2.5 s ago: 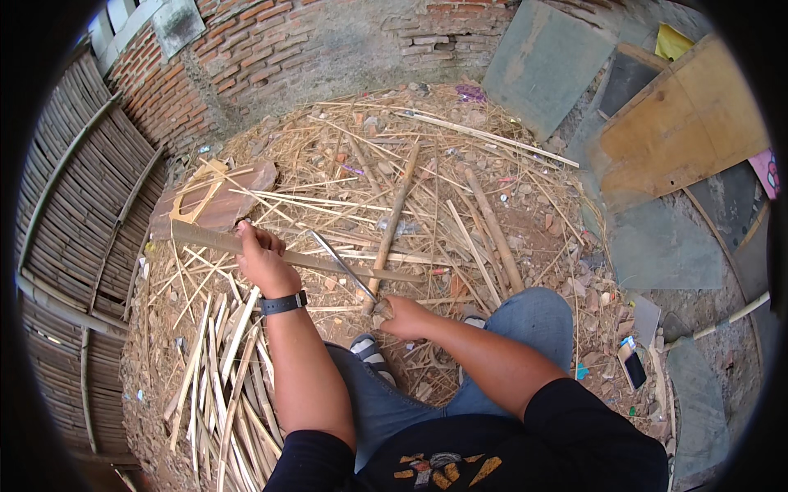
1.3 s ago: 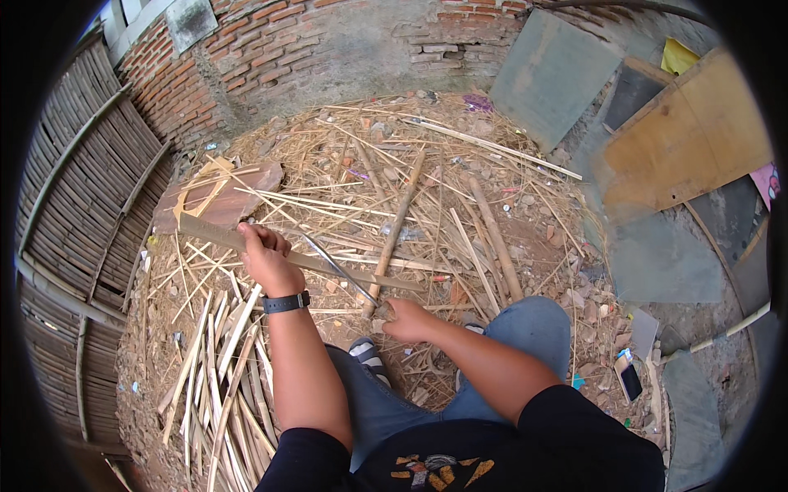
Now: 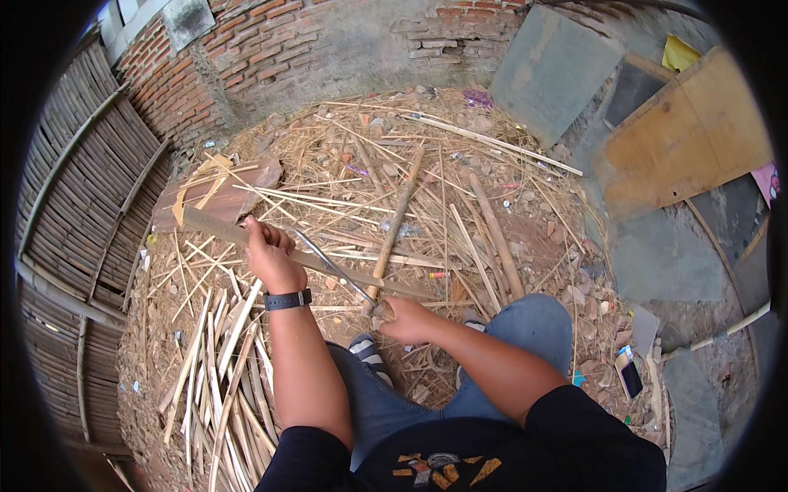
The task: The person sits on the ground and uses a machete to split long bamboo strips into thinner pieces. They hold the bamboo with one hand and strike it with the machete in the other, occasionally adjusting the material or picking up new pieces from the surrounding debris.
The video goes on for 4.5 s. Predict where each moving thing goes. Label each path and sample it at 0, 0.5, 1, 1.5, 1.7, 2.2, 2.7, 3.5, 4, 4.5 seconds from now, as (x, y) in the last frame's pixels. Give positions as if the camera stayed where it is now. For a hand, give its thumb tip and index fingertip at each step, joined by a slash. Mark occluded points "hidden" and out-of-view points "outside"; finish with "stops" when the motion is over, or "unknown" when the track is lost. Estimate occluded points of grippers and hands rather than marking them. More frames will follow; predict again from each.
machete: (341, 273) (344, 273) (341, 275) (341, 274) (340, 274) (340, 275) (343, 277) (349, 278) (352, 278) (359, 277)

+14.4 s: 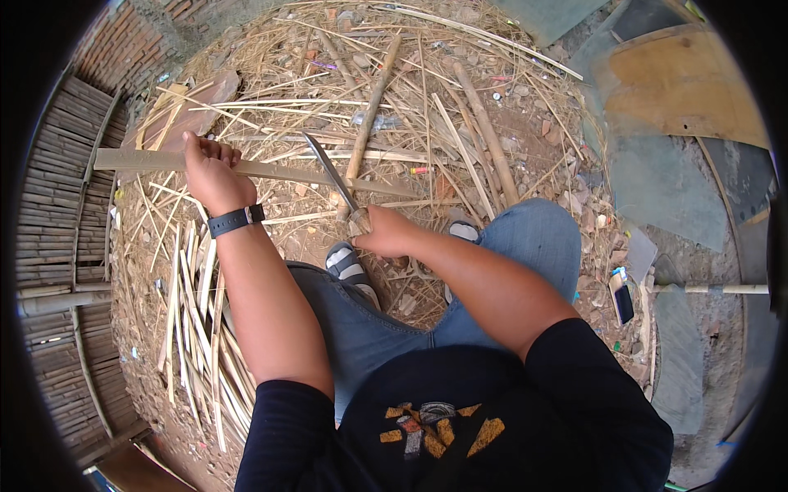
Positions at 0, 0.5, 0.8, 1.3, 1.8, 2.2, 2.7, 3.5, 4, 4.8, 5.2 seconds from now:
machete: (337, 182) (331, 176) (327, 177) (309, 177) (323, 177) (319, 177) (301, 181) (302, 177) stops
right hand: (360, 243)/(373, 219) (362, 230)/(370, 206) (358, 231)/(365, 207) (358, 234)/(360, 212) (366, 231)/(365, 209) (362, 235)/(361, 211) (356, 241)/(354, 217) stops

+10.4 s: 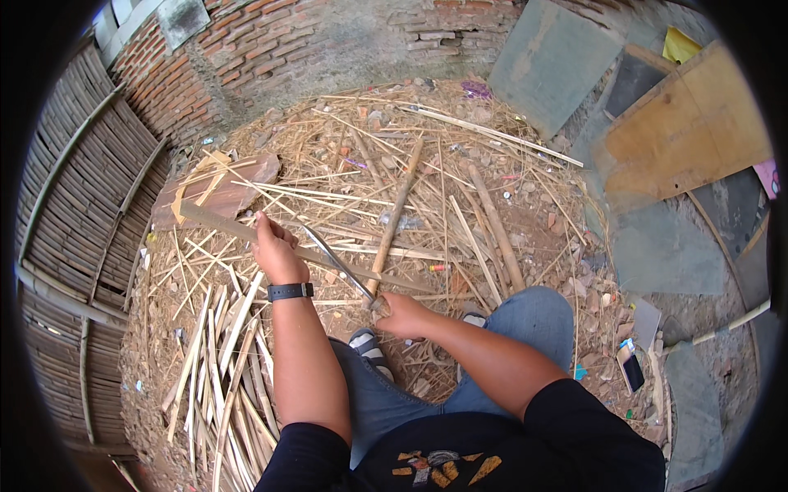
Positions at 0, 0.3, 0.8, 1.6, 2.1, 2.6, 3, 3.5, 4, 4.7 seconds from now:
machete: (343, 267) (343, 269) (340, 268) (350, 270) (351, 268) (352, 271) (360, 271) (346, 267) (351, 266) (343, 267)

